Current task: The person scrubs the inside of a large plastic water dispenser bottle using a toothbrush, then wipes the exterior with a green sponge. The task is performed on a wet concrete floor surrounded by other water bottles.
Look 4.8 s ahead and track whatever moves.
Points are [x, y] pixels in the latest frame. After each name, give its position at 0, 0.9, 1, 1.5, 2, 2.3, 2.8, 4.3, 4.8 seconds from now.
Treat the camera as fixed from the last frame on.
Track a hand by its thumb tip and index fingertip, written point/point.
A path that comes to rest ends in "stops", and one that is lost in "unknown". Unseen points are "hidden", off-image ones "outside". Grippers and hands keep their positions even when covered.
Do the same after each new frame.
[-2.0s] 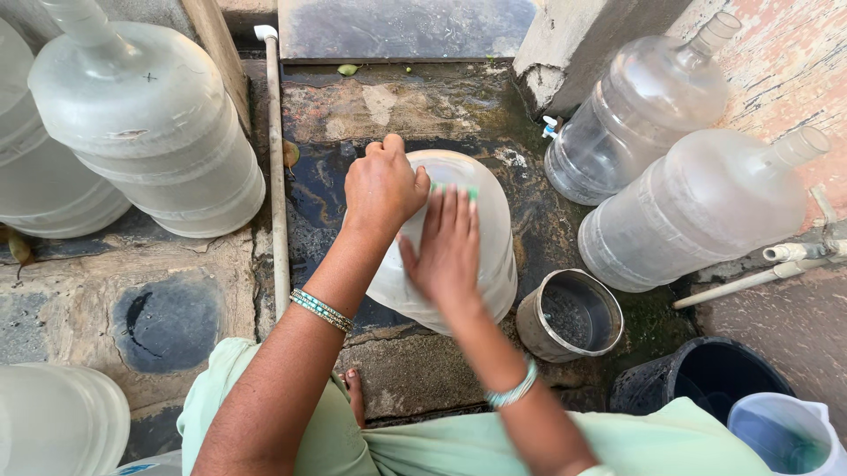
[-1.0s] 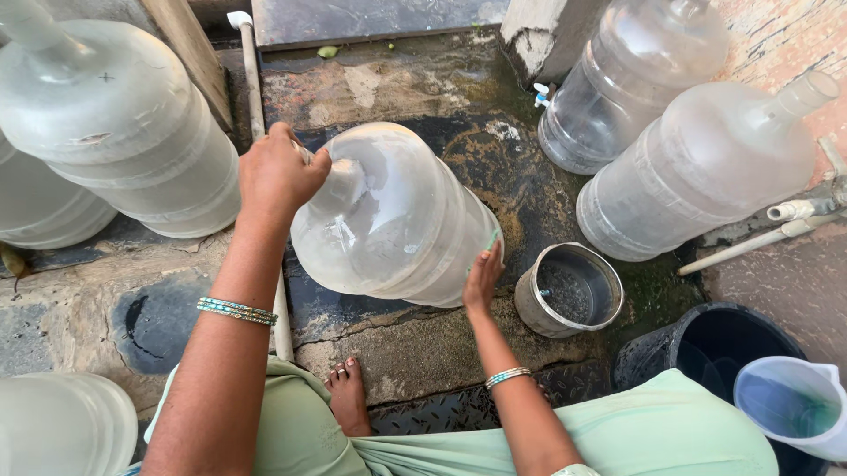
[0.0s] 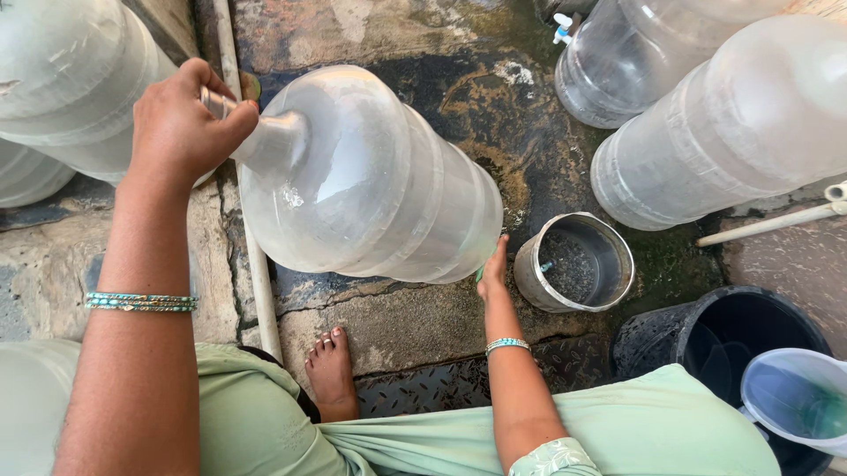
large translucent plastic water bottle: [371, 182] [371, 170] [371, 170] [373, 177] [368, 186] [373, 179] [387, 192] [420, 190] [417, 178]
green sponge: [482, 262] [419, 194] [413, 198] [485, 257] [482, 243] [437, 203] [441, 100] [446, 96] [357, 191]
left hand: [251, 108]/[221, 100] [274, 92]/[211, 64] [275, 94]/[216, 67] [263, 100]/[237, 96] [274, 108]/[240, 99] [283, 95]/[250, 87] [323, 100]/[296, 87] [385, 83]/[365, 74] [353, 71]/[336, 66]
right hand: [509, 223]/[490, 218] [437, 223]/[445, 168] [418, 234]/[435, 174] [507, 228]/[484, 225] [504, 218]/[488, 216] [442, 217]/[457, 189] [489, 89]/[439, 83] [467, 79]/[438, 67] [335, 248]/[358, 180]

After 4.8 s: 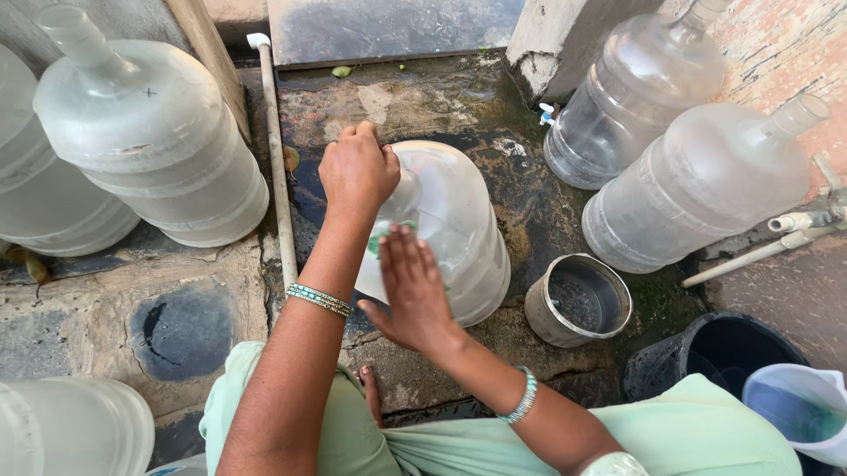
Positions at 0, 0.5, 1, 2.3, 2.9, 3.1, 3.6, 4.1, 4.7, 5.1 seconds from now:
large translucent plastic water bottle: [437, 231] [431, 233] [428, 251] [403, 232] [386, 241] [390, 241] [393, 245] [395, 236] [400, 232] [398, 227]
green sponge: [386, 242] [383, 235] [416, 180] [446, 259] [495, 254] [497, 268] [500, 301] [434, 257] [491, 243] [456, 279]
left hand: [386, 149]/[372, 145] [389, 155]/[375, 153] [401, 153]/[391, 154] [325, 158]/[315, 159] [311, 164]/[298, 166] [313, 158]/[300, 160] [333, 165]/[293, 166] [316, 163]/[285, 157] [338, 166]/[319, 153] [319, 162]/[302, 154]
right hand: [366, 292]/[388, 233] [372, 286]/[389, 220] [388, 234]/[414, 146] [444, 274]/[465, 237] [500, 248]/[495, 239] [511, 283]/[489, 276] [530, 273]/[516, 279] [426, 284]/[448, 241] [510, 249]/[500, 221] [428, 297]/[465, 262]

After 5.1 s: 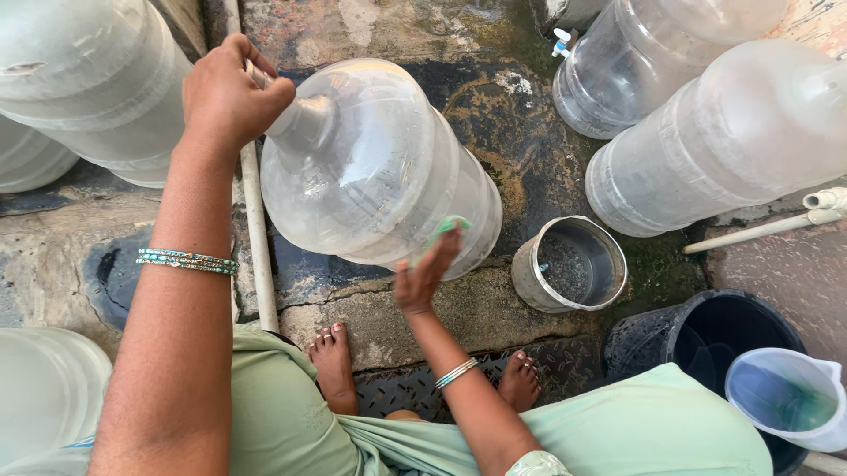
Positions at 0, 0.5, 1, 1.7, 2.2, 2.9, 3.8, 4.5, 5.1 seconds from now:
large translucent plastic water bottle: [379, 172] [386, 171] [402, 173] [413, 185] [422, 196] [437, 191] [405, 181] [384, 176] [372, 186]
green sponge: [442, 234] [433, 172] [474, 143] [427, 138] [427, 119] [371, 191] [504, 217] [489, 236] [472, 277]
left hand: [283, 87]/[262, 75] [309, 73]/[287, 64] [347, 66]/[318, 46] [371, 91]/[350, 73] [370, 99]/[357, 95] [409, 109]/[389, 92] [331, 89]/[316, 85] [289, 104]/[265, 96] [265, 92]/[235, 96]
right hand: [409, 253]/[453, 215] [427, 229]/[445, 158] [481, 164]/[477, 119] [412, 190]/[417, 139] [367, 175]/[400, 119] [345, 269]/[364, 198] [506, 202]/[518, 178] [491, 234]/[509, 219] [488, 248]/[461, 241]

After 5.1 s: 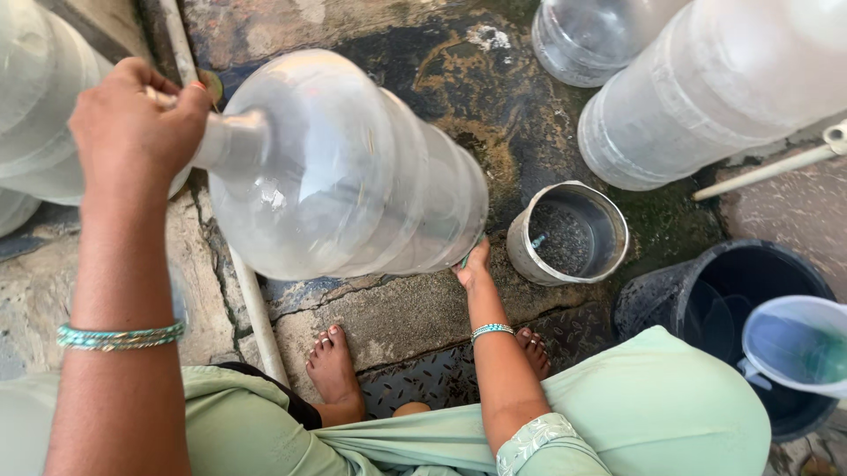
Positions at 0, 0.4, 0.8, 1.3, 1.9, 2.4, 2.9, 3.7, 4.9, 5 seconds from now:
large translucent plastic water bottle: [344, 175] [332, 172] [336, 171] [334, 163] [339, 168] [336, 162] [348, 163] [367, 159] [377, 160] [378, 162]
green sponge: [470, 251] [441, 189] [404, 212] [465, 182] [472, 219] [408, 131] [437, 126] [407, 91] [329, 161] [308, 208]
left hand: [198, 95]/[168, 105] [193, 95]/[150, 91] [200, 86]/[139, 77] [205, 84]/[149, 60] [215, 88]/[194, 84] [209, 78]/[196, 83] [232, 73]/[212, 71] [287, 69]/[259, 60] [287, 66]/[269, 67] [291, 68]/[270, 67]
right hand: [482, 219]/[454, 215] [453, 177]/[447, 145] [400, 228]/[427, 177] [471, 184]/[473, 162] [463, 224]/[484, 201] [411, 172]/[415, 126] [447, 143]/[442, 111] [420, 95]/[406, 61] [334, 185]/[328, 128] [328, 234]/[308, 185]

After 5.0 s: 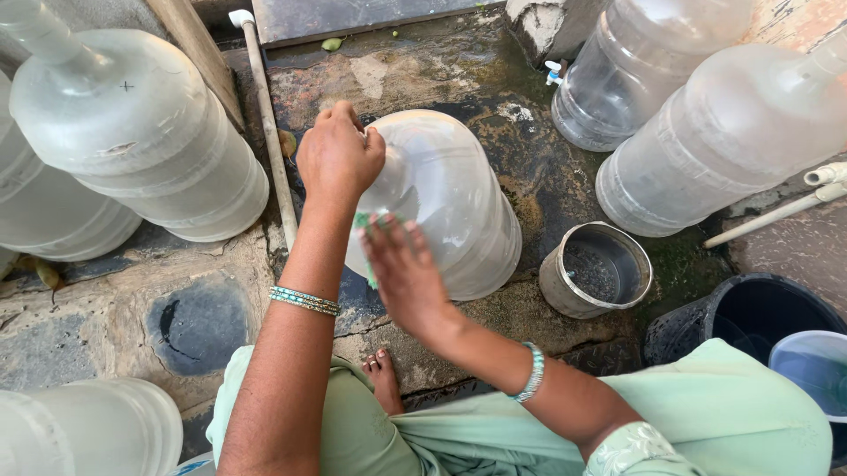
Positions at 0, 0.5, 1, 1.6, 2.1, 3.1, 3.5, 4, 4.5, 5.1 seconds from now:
large translucent plastic water bottle: [431, 206] [439, 203] [414, 202] [395, 202] [386, 214] [389, 218] [393, 219] [386, 220] [398, 228] [413, 225]
green sponge: [368, 243] [367, 235] [472, 213] [465, 223] [513, 257] [467, 208] [422, 228] [504, 227] [426, 142] [468, 165]
left hand: [372, 132]/[355, 131] [385, 131]/[367, 127] [345, 122]/[329, 123] [317, 143]/[296, 144] [281, 154]/[268, 155] [291, 134]/[260, 135] [299, 135]/[265, 137] [295, 134]/[265, 132] [313, 136]/[292, 138] [346, 132]/[326, 131]
right hand: [382, 267]/[371, 224] [372, 259]/[366, 215] [461, 229]/[483, 190] [465, 233]/[478, 196] [521, 232]/[503, 233] [468, 218]/[479, 197] [411, 262]/[429, 214] [504, 222]/[505, 211] [443, 147]/[430, 131] [487, 125]/[447, 136]

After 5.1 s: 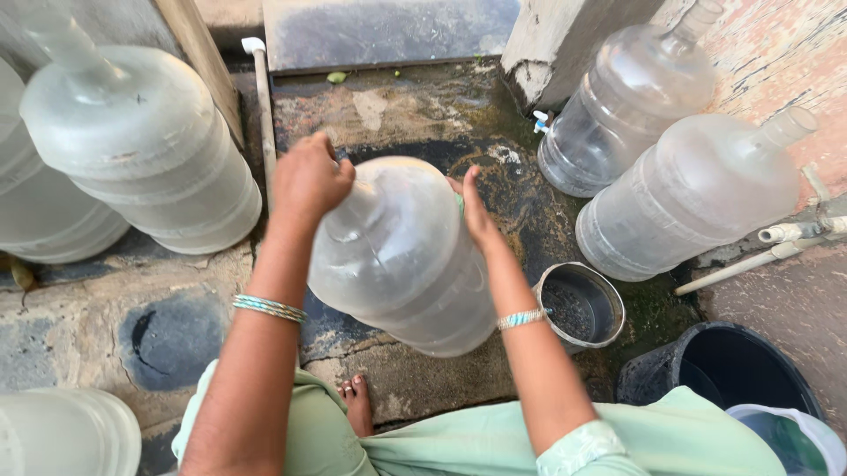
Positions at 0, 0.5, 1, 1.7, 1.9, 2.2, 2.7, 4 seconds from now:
large translucent plastic water bottle: [402, 254] [406, 258] [419, 237] [410, 225] [403, 229] [389, 232] [389, 241] [394, 249]
green sponge: [459, 201] [400, 200] [399, 254] [433, 256] [433, 240] [472, 264] [476, 331] [509, 283]
left hand: [347, 161]/[327, 158] [352, 157]/[336, 154] [375, 154]/[345, 147] [355, 158]/[336, 151] [346, 169]/[328, 161] [314, 176]/[299, 170] [323, 166]/[314, 159] [325, 174]/[300, 174]
right hand: [479, 165]/[441, 172] [383, 234]/[389, 187] [389, 293]/[384, 258] [417, 295]/[450, 245] [414, 285]/[426, 228] [471, 275]/[481, 250] [499, 297]/[469, 290] [507, 267]/[510, 270]

